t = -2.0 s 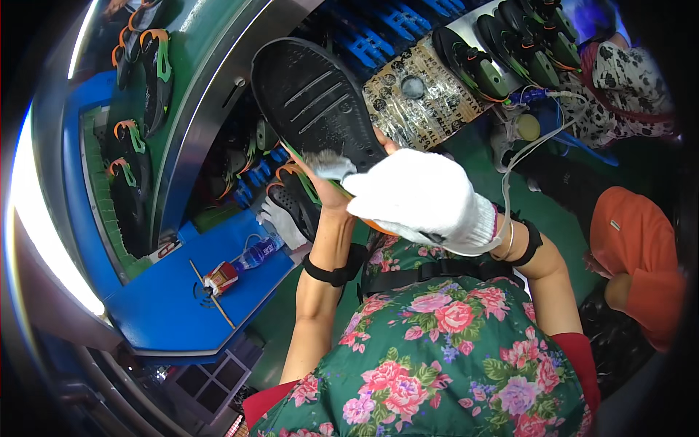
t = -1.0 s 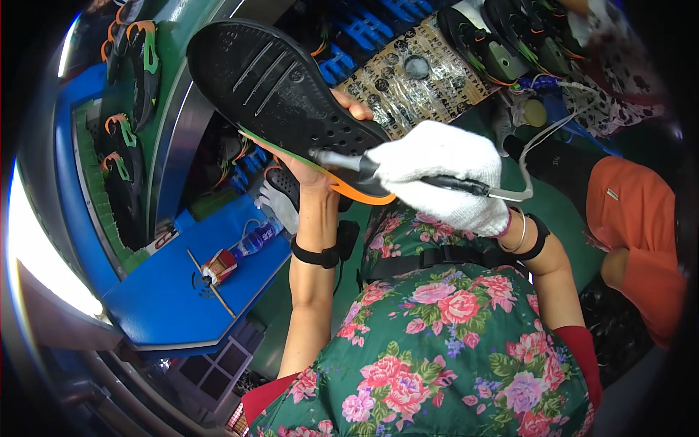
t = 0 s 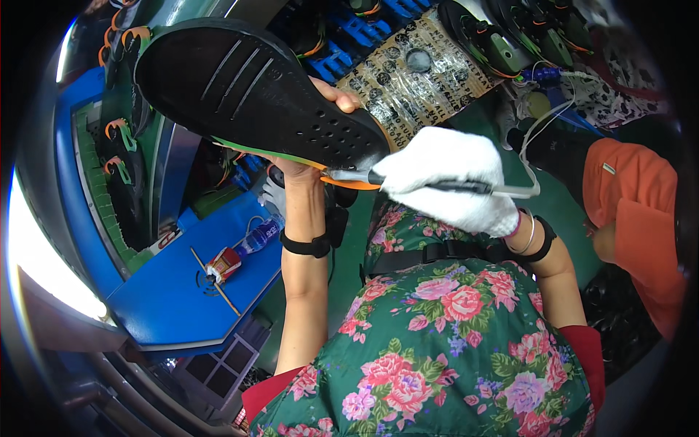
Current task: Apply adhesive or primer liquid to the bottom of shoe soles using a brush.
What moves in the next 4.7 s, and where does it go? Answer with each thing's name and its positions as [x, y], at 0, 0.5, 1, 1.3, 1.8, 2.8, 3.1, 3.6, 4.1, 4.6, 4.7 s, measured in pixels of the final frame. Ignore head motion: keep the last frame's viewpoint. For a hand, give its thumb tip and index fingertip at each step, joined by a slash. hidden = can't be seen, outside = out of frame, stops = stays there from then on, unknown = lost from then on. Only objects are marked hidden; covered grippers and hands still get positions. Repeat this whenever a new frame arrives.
glue brush with feed tube: [352, 175] [349, 175] [352, 165] [382, 144] [376, 152] [375, 176] [386, 200] [402, 116] [391, 101] [337, 71] [325, 72]
black sole with orange-green trim: [268, 104] [274, 93] [288, 84] [281, 87] [297, 73] [403, 103] [394, 101] [378, 119] [370, 114] [372, 88] [357, 92]
left hand: [243, 143]/[316, 95] [222, 145]/[326, 83] [230, 136]/[331, 71] [240, 126]/[335, 77] [236, 108]/[348, 69] [376, 63]/[405, 93] [358, 57]/[406, 93] [360, 127]/[386, 118] [326, 132]/[392, 93] [348, 125]/[407, 104] [328, 127]/[388, 91]
right hand: [401, 194]/[393, 182] [398, 208]/[387, 197] [408, 191]/[405, 185] [427, 178]/[423, 161] [417, 194]/[407, 182] [418, 204]/[399, 202] [428, 214]/[415, 203] [436, 146]/[425, 129] [441, 141]/[434, 118] [393, 135]/[369, 107] [396, 134]/[365, 99]

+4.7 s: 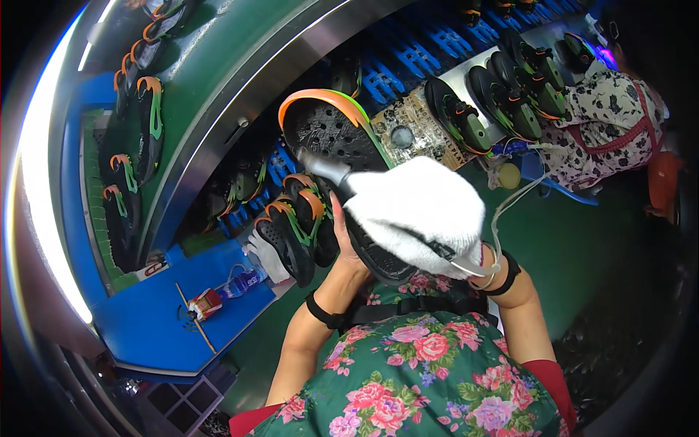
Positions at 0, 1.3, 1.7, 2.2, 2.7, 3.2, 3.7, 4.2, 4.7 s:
glue brush with feed tube: [328, 169] [335, 222] [351, 205] [351, 258] [345, 276] [340, 258] [366, 119] [415, 204] [402, 188]
black sole with orange-green trim: [347, 169] [304, 151] [306, 158] [313, 158] [333, 164] [344, 151] [359, 171] [250, 185] [176, 140]
left hand: [319, 196]/[373, 172] [281, 159]/[343, 118] [273, 164]/[349, 125] [265, 175]/[349, 132] [267, 162]/[369, 148] [285, 144]/[355, 140] [321, 167]/[377, 157] [210, 222]/[273, 174] [146, 186]/[186, 113]
right hand: [376, 224]/[356, 199] [379, 246]/[366, 228] [383, 244]/[376, 231] [389, 283]/[378, 276] [390, 295]/[373, 286] [380, 271]/[372, 263] [401, 169]/[378, 157] [454, 200]/[442, 184] [432, 186]/[423, 173]

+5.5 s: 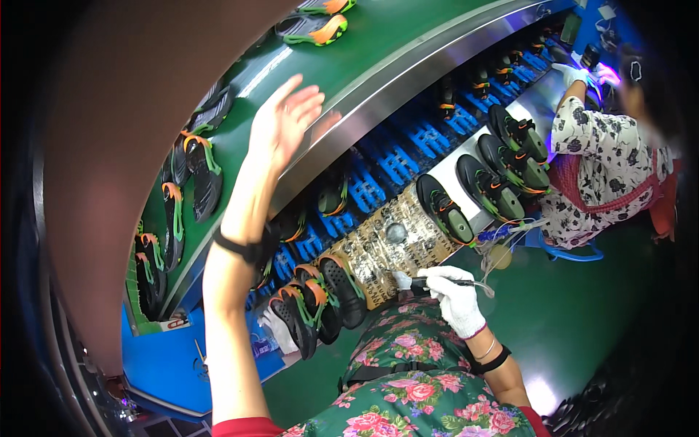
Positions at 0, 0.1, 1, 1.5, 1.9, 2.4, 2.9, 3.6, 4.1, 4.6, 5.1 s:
glue brush with feed tube: [406, 282] [414, 282] [392, 283] [352, 284] [366, 228] [346, 272] [352, 279] [363, 297] [354, 312] [357, 311] [364, 311]
black sole with orange-green trim: [311, 29] [311, 29] [299, 220] [371, 278] [381, 281] [378, 278] [356, 282] [354, 277] [337, 282] [332, 266] [325, 269]
left hand: [287, 80]/[298, 76] [327, 39]/[305, 33] [305, 236]/[292, 217] [321, 276]/[366, 251] [330, 281]/[383, 248] [338, 287]/[395, 264] [335, 289]/[387, 270] [315, 283]/[385, 268] [306, 292]/[371, 276] [294, 276]/[362, 262] [277, 278]/[358, 261]
right hand: [431, 282]/[426, 272] [438, 285]/[433, 274] [428, 281]/[414, 270] [396, 302]/[388, 290] [396, 293]/[386, 282] [392, 312]/[382, 303] [379, 320]/[370, 300] [385, 331]/[374, 323] [391, 336]/[377, 326] [382, 338]/[373, 332] [394, 334]/[389, 323]

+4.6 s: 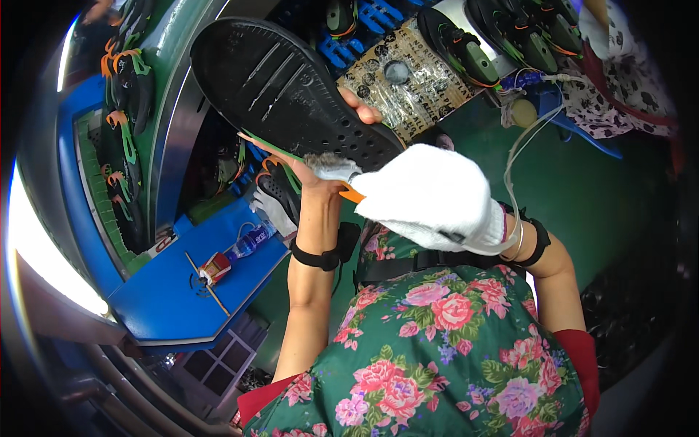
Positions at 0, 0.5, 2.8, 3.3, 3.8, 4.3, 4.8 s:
glue brush with feed tube: [341, 170] [351, 168] [344, 183] [365, 184] [358, 223] [365, 198] [362, 207]
black sole with orange-green trim: [295, 109] [284, 114] [288, 96] [282, 100] [307, 109] [359, 105] [387, 116]
left hand: [246, 138]/[342, 99] [227, 148]/[335, 95] [223, 143]/[324, 77] [215, 152]/[327, 82] [224, 131]/[343, 100] [259, 79]/[377, 67] [350, 67]/[389, 90]
right hand: [383, 210]/[368, 201] [401, 202]/[391, 185] [395, 223]/[386, 216] [410, 203]/[402, 190] [414, 242]/[394, 232] [408, 229]/[388, 228] [413, 228]/[392, 224]

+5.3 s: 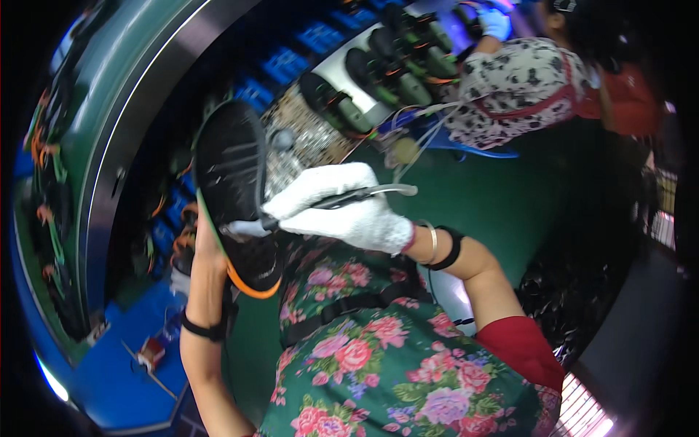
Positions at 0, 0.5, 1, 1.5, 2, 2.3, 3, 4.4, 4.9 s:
glue brush with feed tube: [251, 227] [271, 206] [237, 189] [208, 194] [218, 214] [218, 219] [242, 285] [255, 280] [233, 137]
black sole with orange-green trim: [238, 197] [253, 191] [260, 199] [248, 202] [230, 185] [210, 181] [194, 188] [261, 150] [245, 162]
left hand: [198, 182]/[241, 169] [216, 220]/[244, 196] [219, 217]/[257, 178] [220, 218]/[258, 178] [202, 214]/[261, 165] [187, 206]/[246, 154] [169, 200]/[226, 145] [199, 164]/[237, 148] [199, 176]/[253, 152]
right hand: [289, 226]/[281, 212] [297, 237]/[288, 226] [290, 223]/[271, 213] [268, 240]/[240, 227] [268, 241]/[246, 232] [270, 260]/[245, 255] [287, 273]/[272, 270] [309, 291]/[288, 288] [277, 163]/[262, 152]

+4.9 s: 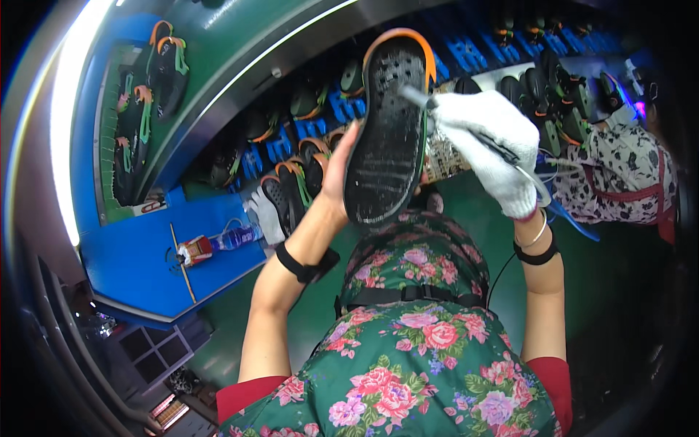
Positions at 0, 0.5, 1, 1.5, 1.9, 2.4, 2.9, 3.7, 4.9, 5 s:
glue brush with feed tube: [417, 98] [426, 139] [461, 160] [467, 166] [461, 165] [410, 147] [427, 113] [397, 157] [399, 178] [394, 192]
black sole with orange-green trim: [390, 129] [235, 42] [219, 33] stops
black sole with orange-green trim: hidden hidden hidden outside [336, 52] [411, 161] [419, 175] [392, 154] [375, 142] [375, 141]
left hand: [348, 119]/[407, 123] [184, 81]/[257, 29] outside outside [348, 102]/[310, 69] [373, 163]/[417, 154] [369, 164]/[424, 145] [365, 171]/[402, 152] [322, 141]/[412, 137] [328, 140]/[410, 138]
right hand: [444, 139]/[440, 122] [465, 155]/[459, 139] [489, 174]/[487, 160] [492, 180]/[487, 167] [493, 181]/[484, 166] [451, 178]/[454, 161] [447, 180]/[449, 168] [423, 215]/[417, 197] [417, 229]/[411, 212] [416, 232]/[408, 219]

